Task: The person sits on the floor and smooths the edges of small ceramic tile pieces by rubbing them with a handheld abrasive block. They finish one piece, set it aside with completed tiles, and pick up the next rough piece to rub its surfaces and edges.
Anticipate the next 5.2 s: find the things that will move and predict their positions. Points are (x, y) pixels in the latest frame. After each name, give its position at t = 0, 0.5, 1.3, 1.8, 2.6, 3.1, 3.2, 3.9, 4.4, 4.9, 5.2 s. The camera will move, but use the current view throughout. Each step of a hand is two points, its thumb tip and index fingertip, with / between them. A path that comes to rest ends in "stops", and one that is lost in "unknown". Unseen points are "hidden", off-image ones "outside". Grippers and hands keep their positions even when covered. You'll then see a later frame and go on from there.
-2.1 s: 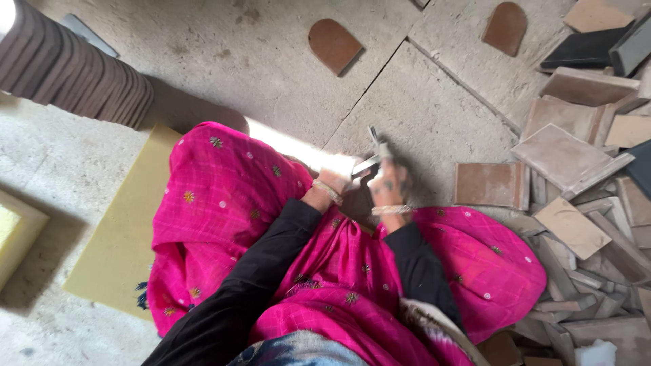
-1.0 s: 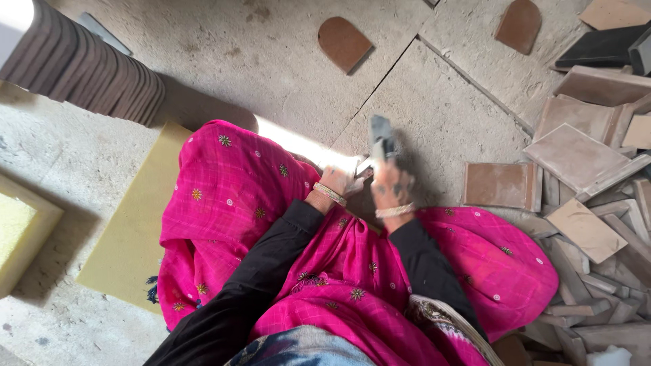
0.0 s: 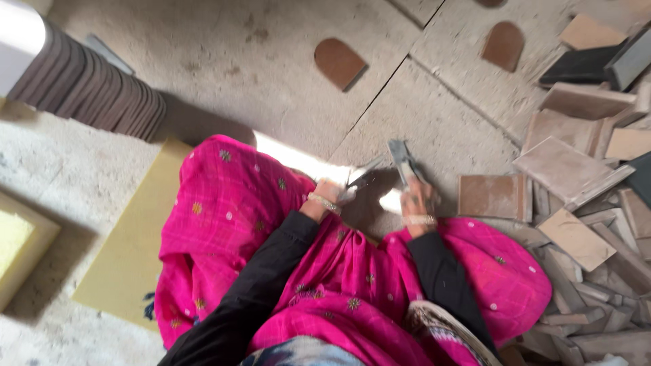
folded grey sandpaper: (401, 160) (386, 153) (368, 164) (389, 151) (370, 167) (390, 151) (399, 157) (360, 166) (350, 160) (341, 156) (340, 155)
dusty grey-brown arched tile: (364, 173) (369, 179) (363, 181) (371, 175) (366, 182) (371, 174) (374, 166) (373, 168) (371, 164) (372, 160) (369, 155)
left hand: (358, 189)/(354, 179) (367, 191)/(364, 176) (357, 202)/(357, 198) (362, 191)/(360, 177) (373, 192)/(377, 179) (361, 199)/(356, 179) (359, 196)/(353, 175) (341, 136)/(382, 145) (338, 131)/(384, 133) (331, 130)/(370, 124) (331, 130)/(369, 121)
right hand: (404, 189)/(407, 173) (387, 187)/(386, 162) (390, 188)/(387, 174) (394, 187)/(392, 164) (389, 198)/(385, 188) (394, 190)/(392, 174) (405, 184)/(403, 163) (351, 195)/(355, 178) (346, 190)/(343, 167) (342, 193)/(338, 166) (338, 181)/(336, 157)

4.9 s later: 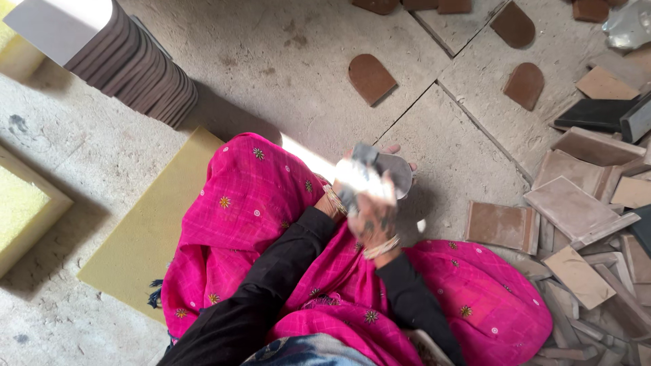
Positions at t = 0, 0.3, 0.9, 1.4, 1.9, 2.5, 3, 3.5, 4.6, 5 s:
folded grey sandpaper: (360, 169) (362, 168) (363, 168) (389, 156) (387, 163) (365, 163) (390, 150) (354, 160) (399, 159) (413, 204)
dusty grey-brown arched tile: (388, 176) (387, 171) (371, 157) (368, 159) (369, 164) (382, 158) (368, 156) (360, 148) (377, 156) (380, 163)
left hand: (352, 142)/(390, 141) (353, 141)/(392, 139) (349, 148)/(379, 136) (352, 143)/(382, 129) (357, 135)/(388, 136) (360, 139)/(390, 133) (347, 137)/(385, 124) (329, 143)/(366, 130) (348, 128)/(395, 120) (368, 148)/(398, 145)
right hand: (357, 205)/(356, 178) (356, 192)/(358, 169) (356, 185)/(362, 162) (369, 180)/(376, 156) (371, 191)/(379, 173) (360, 192)/(363, 176) (371, 178)/(380, 154) (345, 185)/(358, 159) (386, 200)/(392, 172) (423, 207)/(420, 200)

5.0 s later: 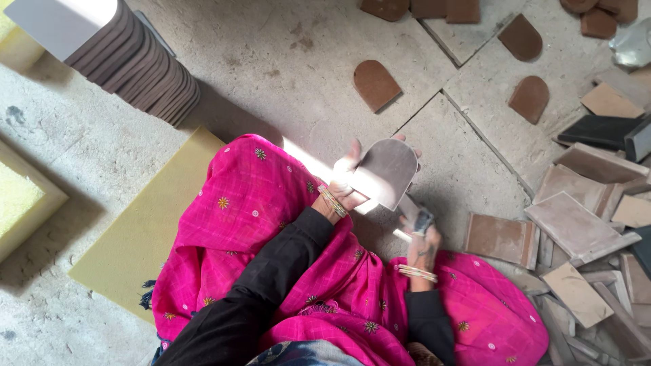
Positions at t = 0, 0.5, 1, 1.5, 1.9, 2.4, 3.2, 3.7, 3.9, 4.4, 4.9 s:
folded grey sandpaper: (414, 213) (401, 218) (407, 215) (408, 206) (413, 201) (415, 196) (408, 203) (406, 203) (408, 202) (408, 204) (387, 214)
dusty grey-brown arched tile: (384, 174) (387, 189) (381, 184) (389, 188) (367, 161) (358, 189) outside outside outside (65, 22) hidden
left hand: (372, 158)/(403, 156) (393, 199)/(400, 185) (380, 189)/(377, 173) (388, 191)/(389, 174) (364, 155)/(373, 150) (372, 169)/(390, 157) (171, 35)/outside (162, 42)/outside (161, 38)/outside (265, 65)/(233, 29) (370, 113)/(376, 62)
right hand: (424, 218)/(420, 210) (399, 218)/(402, 207) (407, 218)/(411, 215) (409, 213)/(407, 204) (415, 213)/(411, 204) (413, 204)/(412, 203) (405, 213)/(410, 200) (405, 215)/(410, 205) (409, 213)/(410, 208) (407, 215)/(410, 218) (385, 216)/(390, 225)

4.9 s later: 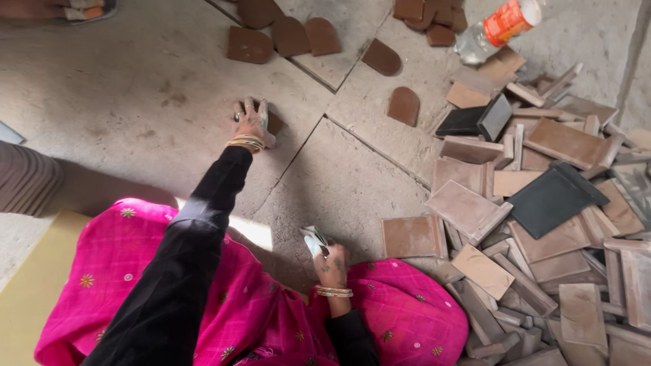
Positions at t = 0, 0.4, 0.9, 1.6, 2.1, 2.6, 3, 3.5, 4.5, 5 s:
folded grey sandpaper: (315, 240) (320, 232) (310, 233) (319, 207) (314, 209) (310, 186) (305, 169) (316, 206) (304, 181) (316, 203)
reddish-brown arched tile: (267, 123) (301, 178) (302, 177) (307, 180) (310, 190) (310, 188) (301, 184) (308, 191) stops
left hand: (272, 148)/(266, 100) (305, 208)/(325, 175) (301, 219)/(300, 216) (297, 210)/(292, 159) (296, 217)/(298, 169) (288, 211)/(287, 161) (287, 212)/(281, 160) (288, 217)/(299, 171) (280, 203)/(278, 154) (290, 212)/(301, 166)
right hand: (314, 243)/(323, 250) (319, 246)/(318, 244) (314, 247)/(307, 233) (304, 241)/(319, 209) (307, 232)/(313, 207) (308, 214)/(308, 193) (308, 209)/(306, 188) (318, 220)/(320, 203) (305, 208)/(301, 191) (319, 234)/(319, 220)

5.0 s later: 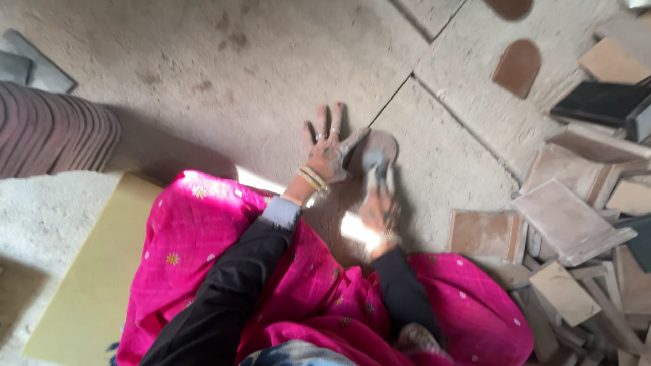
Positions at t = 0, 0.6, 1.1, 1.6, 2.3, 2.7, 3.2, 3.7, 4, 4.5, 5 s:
folded grey sandpaper: (374, 166) (381, 168) (389, 183) (418, 190) (386, 190) (386, 181) (389, 155) (382, 170) (387, 139) (381, 176) (389, 151)
reddish-brown arched tile: (372, 154) (373, 159) (375, 154) (385, 160) (381, 152) (381, 152) (378, 154) (376, 158) (373, 153) (380, 151) (378, 161)
left hand: (345, 173)/(366, 126) (348, 183)/(367, 135) (365, 167)/(369, 128) (392, 169)/(397, 162) (382, 179)/(388, 172) (377, 167)/(376, 150) (355, 166)/(365, 137) (351, 177)/(361, 126) (352, 175)/(358, 125) (352, 173)/(375, 131) (361, 181)/(370, 122)
right hand: (373, 200)/(375, 184) (377, 197)/(381, 177) (394, 199)/(393, 184) (421, 186)/(409, 177) (379, 194)/(397, 173) (379, 204)/(390, 174) (380, 189)/(386, 175) (381, 197)/(380, 172) (379, 175)/(380, 159) (378, 205)/(379, 181) (379, 181)/(380, 157)

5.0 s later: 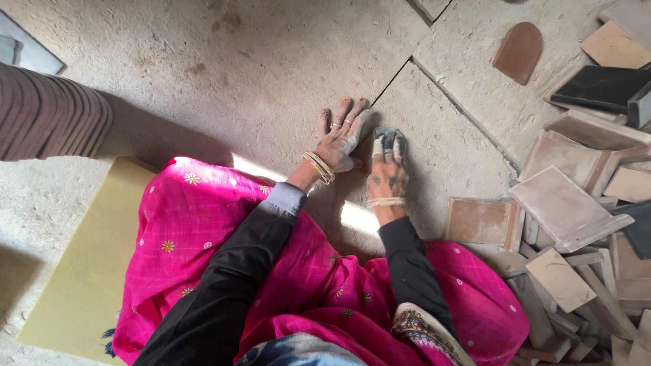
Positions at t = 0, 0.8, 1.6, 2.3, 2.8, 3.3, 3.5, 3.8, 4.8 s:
folded grey sandpaper: (387, 139) (380, 155) (389, 157) (392, 182) (387, 140) (380, 163) (385, 141) (386, 140) (384, 127)
reddish-brown arched tile: (375, 148) (382, 151) (374, 163) (378, 148) (369, 150) (371, 152) (369, 152) stops
left hand: (358, 169)/(368, 109) (353, 169)/(365, 108) (349, 166)/(369, 132) (367, 175)/(374, 118) (360, 185)/(361, 123) (360, 187)/(363, 126) (362, 184)/(362, 123) (354, 183)/(361, 123) (342, 149)/(340, 112)
right hand: (377, 170)/(378, 145) (378, 171)/(379, 145) (383, 191)/(380, 171) (385, 211)/(392, 189) (381, 182)/(381, 164) (382, 185)/(381, 159) (380, 181)/(378, 163) (374, 189)/(374, 171) (371, 166)/(370, 143)

